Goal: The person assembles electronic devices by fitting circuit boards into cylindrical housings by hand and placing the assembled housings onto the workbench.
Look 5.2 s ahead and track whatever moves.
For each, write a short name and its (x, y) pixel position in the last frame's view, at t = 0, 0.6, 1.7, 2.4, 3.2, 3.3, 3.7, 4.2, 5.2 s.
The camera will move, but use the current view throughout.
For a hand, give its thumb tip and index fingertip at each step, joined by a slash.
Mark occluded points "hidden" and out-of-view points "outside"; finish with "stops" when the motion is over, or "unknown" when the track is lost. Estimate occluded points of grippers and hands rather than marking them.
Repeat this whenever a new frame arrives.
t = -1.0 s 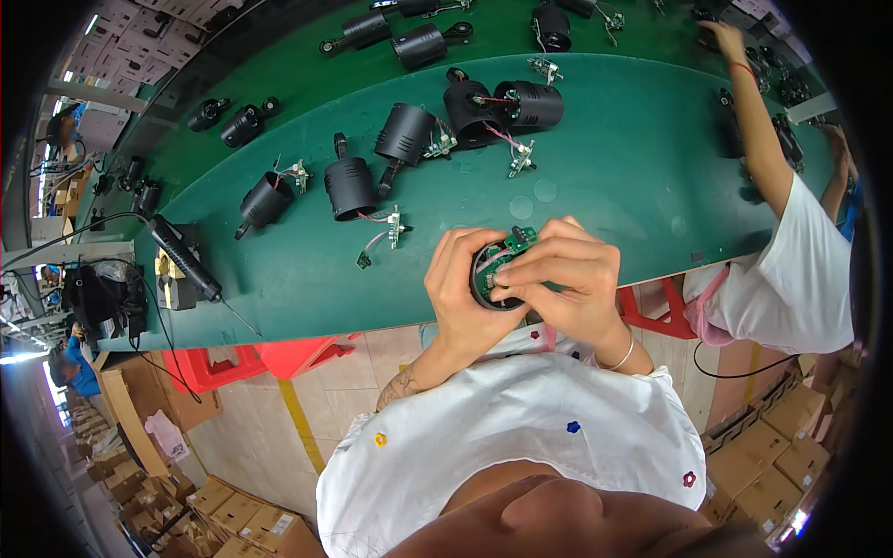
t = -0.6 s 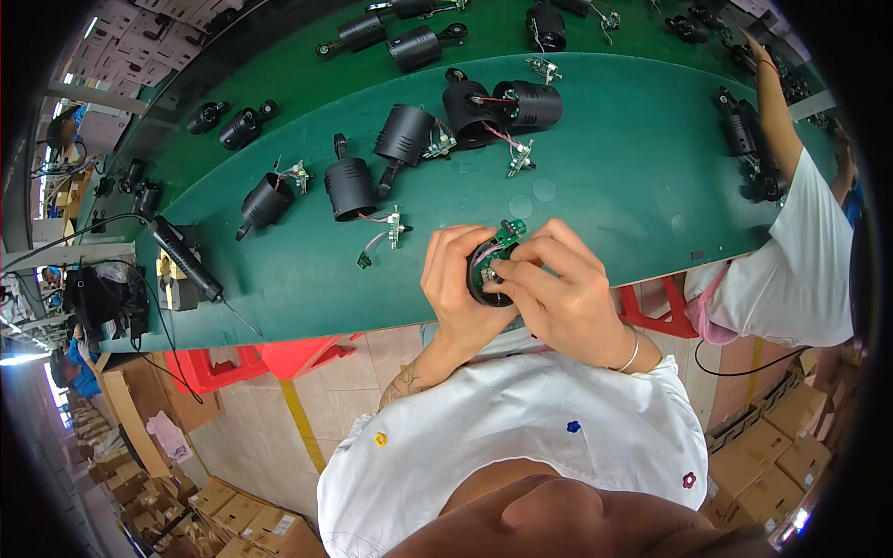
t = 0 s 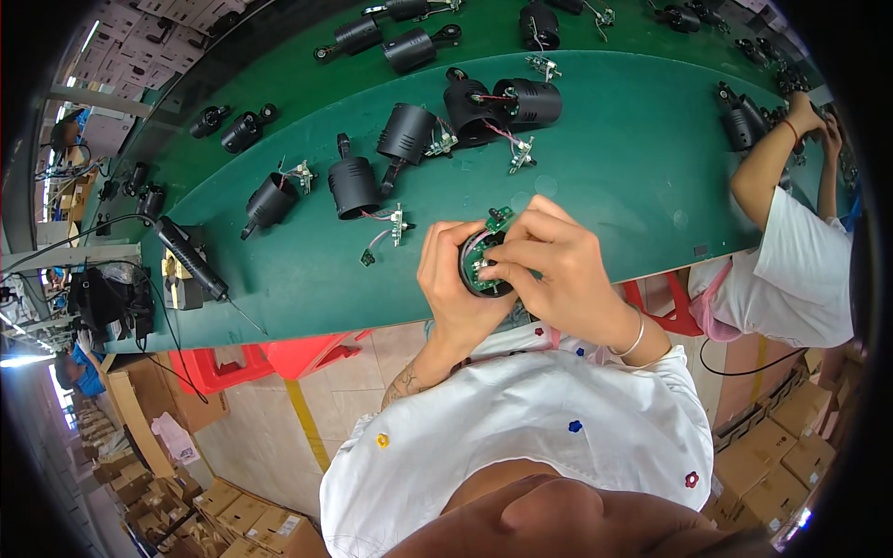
black cylindrical housing: (486, 265) (475, 283) (471, 280) (467, 274) (477, 264) (476, 262) (478, 270) (482, 262) (480, 288)
green circuit board with wired small board: (484, 268) (474, 285) (470, 275) (467, 270) (477, 264) (476, 262) (477, 272) (479, 264) (497, 292)
left hand: (507, 262)/(484, 225) (506, 274)/(477, 240) (499, 259)/(419, 233) (496, 260)/(415, 220) (495, 254)/(429, 208) (496, 254)/(432, 206) (507, 268)/(432, 213) (521, 266)/(465, 213) (492, 266)/(481, 257)
right hand: (499, 269)/(491, 264) (489, 284)/(483, 285) (470, 295)/(449, 247) (467, 291)/(445, 238) (472, 281)/(443, 245) (472, 280)/(444, 246) (482, 257)/(474, 217) (489, 270)/(503, 250) (476, 299)/(480, 296)

